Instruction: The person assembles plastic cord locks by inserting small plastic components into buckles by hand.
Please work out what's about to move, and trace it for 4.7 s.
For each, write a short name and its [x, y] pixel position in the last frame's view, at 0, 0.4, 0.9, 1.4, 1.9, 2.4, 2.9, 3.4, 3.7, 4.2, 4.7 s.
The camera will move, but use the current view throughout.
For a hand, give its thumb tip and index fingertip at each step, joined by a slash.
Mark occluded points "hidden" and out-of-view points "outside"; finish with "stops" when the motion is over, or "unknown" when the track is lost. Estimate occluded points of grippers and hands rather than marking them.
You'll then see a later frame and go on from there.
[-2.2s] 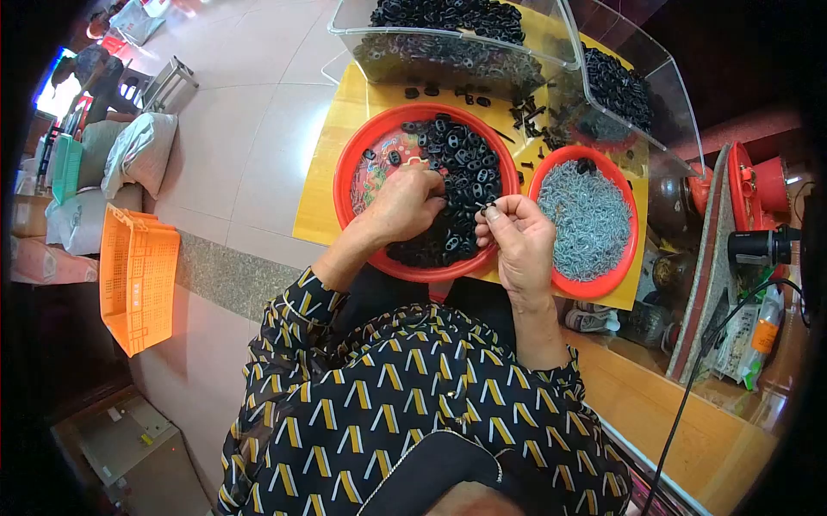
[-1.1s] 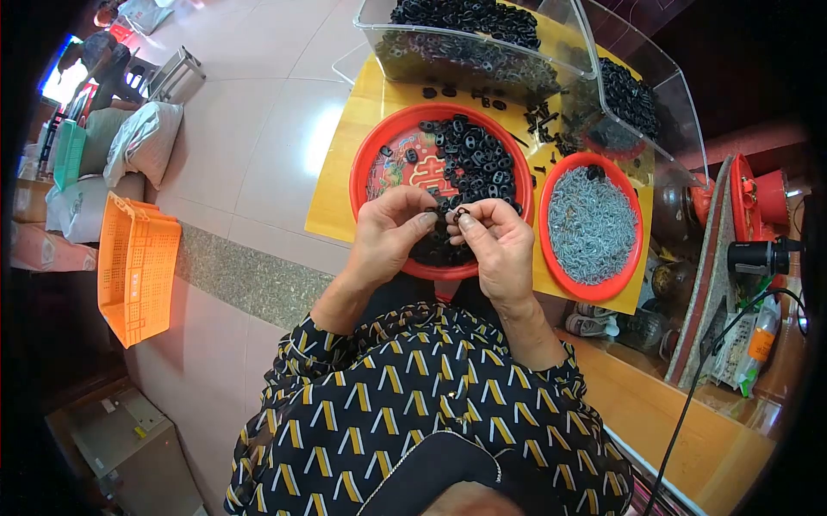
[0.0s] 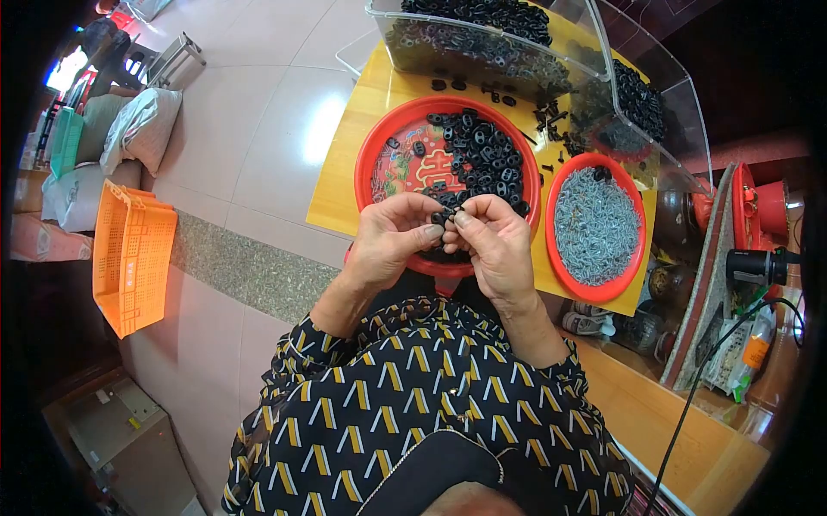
small black plastic plunger: [459, 209] [467, 211] [455, 222] [452, 226] [451, 229] [450, 240] [451, 242] hidden hidden hidden hidden
black oval cord lock buckle: [438, 218] [428, 217] [433, 224] [437, 229] [441, 232] [443, 241] [444, 243] [446, 246] [444, 243] [443, 239] [445, 256]
left hand: [439, 223]/[438, 209] [427, 223]/[429, 206] [430, 237]/[435, 208] [434, 239]/[441, 212] [436, 243]/[445, 218] [433, 244]/[442, 223] [435, 250]/[448, 231] [438, 251]/[452, 232] [444, 252]/[453, 233] [434, 249]/[445, 223] [443, 267]/[450, 241]
right hand: [463, 215]/[460, 211] [471, 217]/[470, 212] [455, 227]/[456, 219] [454, 230]/[455, 224] [452, 233]/[453, 229] [453, 243]/[450, 236] [456, 243]/[455, 239] [457, 247]/[455, 242] [451, 243]/[452, 241] [469, 237]/[459, 238] [463, 247]/[453, 252]

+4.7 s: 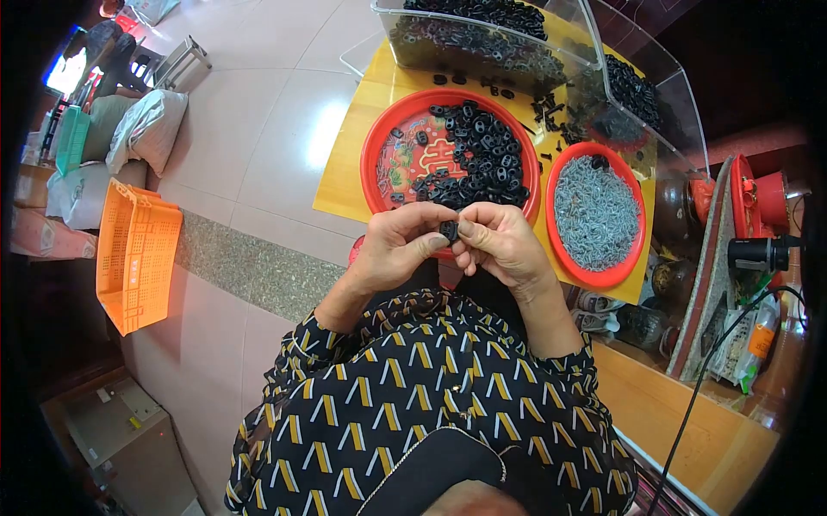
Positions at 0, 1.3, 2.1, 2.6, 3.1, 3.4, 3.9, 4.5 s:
left hand: [446, 241]/[453, 217] [343, 169]/[339, 164] [345, 170]/[341, 166] [350, 170]/[343, 164] [353, 174]/[344, 167] [389, 193]/[398, 176] [400, 187]/[394, 185] [420, 181]/[422, 173]
right hand: [465, 222]/[456, 228] [495, 165]/[494, 160] [453, 188]/[452, 181] [483, 254]/[484, 242] [471, 225]/[472, 215] [482, 213]/[483, 202] [479, 193]/[480, 184] [473, 190]/[471, 183]

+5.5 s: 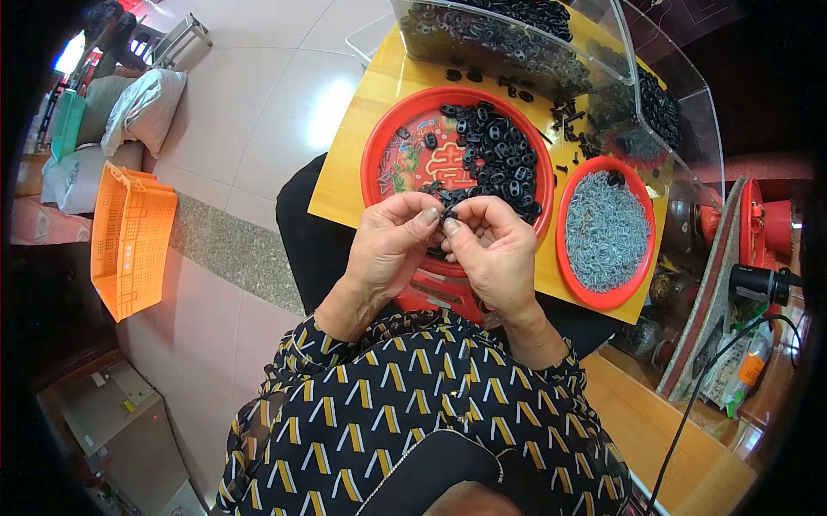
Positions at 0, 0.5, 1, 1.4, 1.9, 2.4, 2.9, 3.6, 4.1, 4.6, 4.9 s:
small black plastic plunger: [450, 215] [451, 225] [487, 221] [506, 224] [502, 226] [467, 237] [467, 239] [463, 237] [461, 240] [478, 231] [478, 235]
small metal spring: [439, 213] [445, 226] [478, 218] [495, 222] [494, 227] [457, 237] hidden hidden hidden [469, 232] [469, 235]
black oval cord lock buckle: hidden hidden hidden hidden [473, 157] [444, 229] [455, 237] [456, 234] [453, 232] [439, 222] [452, 232]
left hand: [429, 210]/[437, 205] [436, 223]/[441, 220] [460, 201]/[461, 186] [467, 126]/[461, 123] [458, 161]/[467, 150] [437, 233]/[449, 213] [447, 242]/[458, 222] [448, 240]/[458, 221] [445, 235]/[454, 217] [433, 224]/[442, 208] [444, 237]/[454, 216]
right hand: [449, 222]/[450, 216] [451, 231]/[451, 229] [489, 227]/[489, 221] [507, 230]/[507, 224] [503, 232]/[502, 228] [465, 243]/[465, 241] [465, 246]/[467, 244] [468, 241]/[464, 240] [473, 245]/[469, 227] [491, 238]/[491, 225] [477, 241]/[478, 228]

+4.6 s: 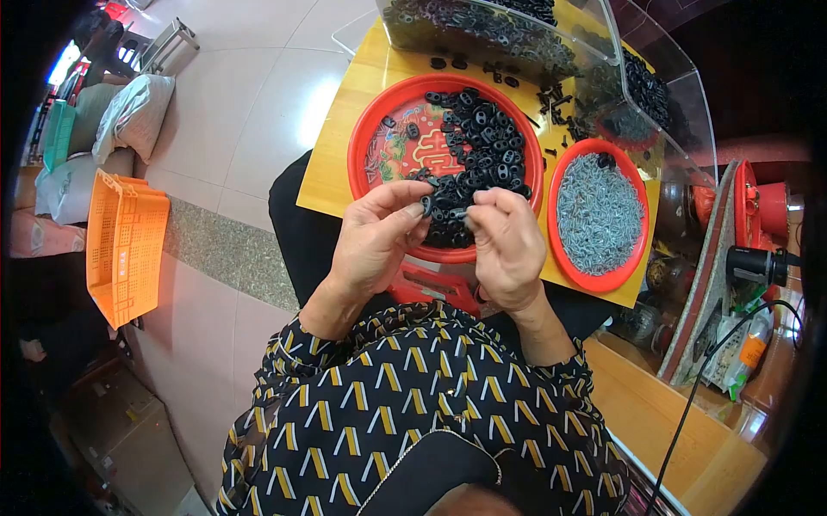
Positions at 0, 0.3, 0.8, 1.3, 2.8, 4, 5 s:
black oval cord lock buckle: [426, 205] [439, 214] [443, 219] [448, 224] hidden hidden hidden
left hand: [420, 208]/[428, 192] [432, 220]/[441, 199] [435, 225]/[445, 204] [437, 227]/[448, 209] [375, 159]/[380, 152] [390, 170]/[396, 159] [429, 201]/[424, 191]
right hand: [480, 220]/[479, 206] [466, 223]/[466, 210] [460, 228]/[459, 219] [462, 226]/[455, 216] [678, 115]/[665, 108] [446, 177]/[443, 164] [454, 217]/[453, 205]

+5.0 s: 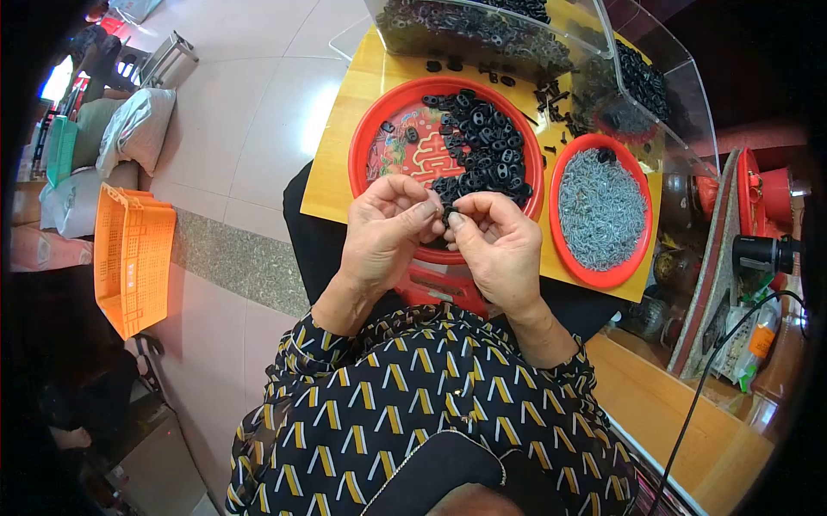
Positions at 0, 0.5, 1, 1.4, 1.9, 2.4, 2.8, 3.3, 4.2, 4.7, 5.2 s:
small black plastic plunger: [451, 213] [448, 219] [459, 218] [470, 203] [492, 212] [492, 212] [469, 217] [455, 215] [461, 226] [453, 230] [449, 231]
small metal spring: [435, 206] [439, 218] [453, 219] [463, 202] [484, 210] [483, 210] [461, 215] [450, 212] [451, 226] hidden hidden
black oval cord lock buckle: hidden hidden hidden hidden hidden [470, 140] [428, 201] [433, 215] [431, 224] [436, 229] [441, 234]
left hand: [428, 204]/[424, 194] [434, 217]/[426, 207] [446, 219]/[443, 213] [457, 205]/[454, 192] [458, 106]/[467, 92] [467, 140]/[464, 143] [413, 200]/[426, 183] [427, 214]/[428, 203] [427, 236]/[432, 207] [432, 244]/[438, 215] [438, 247]/[443, 221]
right hand: [454, 218]/[452, 207] [451, 224]/[453, 218] [460, 222]/[461, 218] [470, 209]/[467, 198] [493, 217]/[486, 210] [493, 217]/[486, 210] [471, 221]/[464, 212] [460, 218]/[454, 209] [461, 232]/[461, 221] [453, 235]/[454, 229] [451, 236]/[451, 227]

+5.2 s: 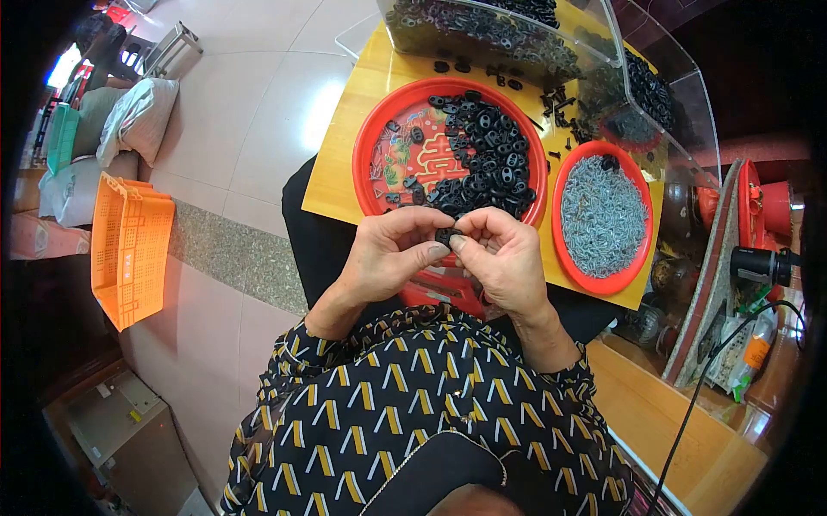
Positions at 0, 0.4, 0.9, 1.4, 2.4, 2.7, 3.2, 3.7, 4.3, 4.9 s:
small black plastic plunger: hidden hidden hidden hidden hidden hidden hidden [462, 185] [469, 185] [434, 165]
left hand: [441, 249]/[447, 224] [442, 248]/[449, 227] [443, 242]/[453, 223] [435, 234]/[440, 204] [379, 179]/[384, 170] [386, 180]/[388, 167] [390, 163]/[396, 155] [416, 162]/[418, 145] [413, 156]/[411, 151] [423, 171]/[424, 162]
right hand: [455, 239]/[455, 230] [464, 244]/[456, 229] [462, 235]/[462, 230] [469, 217]/[455, 215] [470, 181]/[470, 181] [434, 180]/[436, 177] [425, 186]/[421, 172] [465, 192]/[465, 178] [467, 192]/[465, 183] [430, 169]/[426, 172]

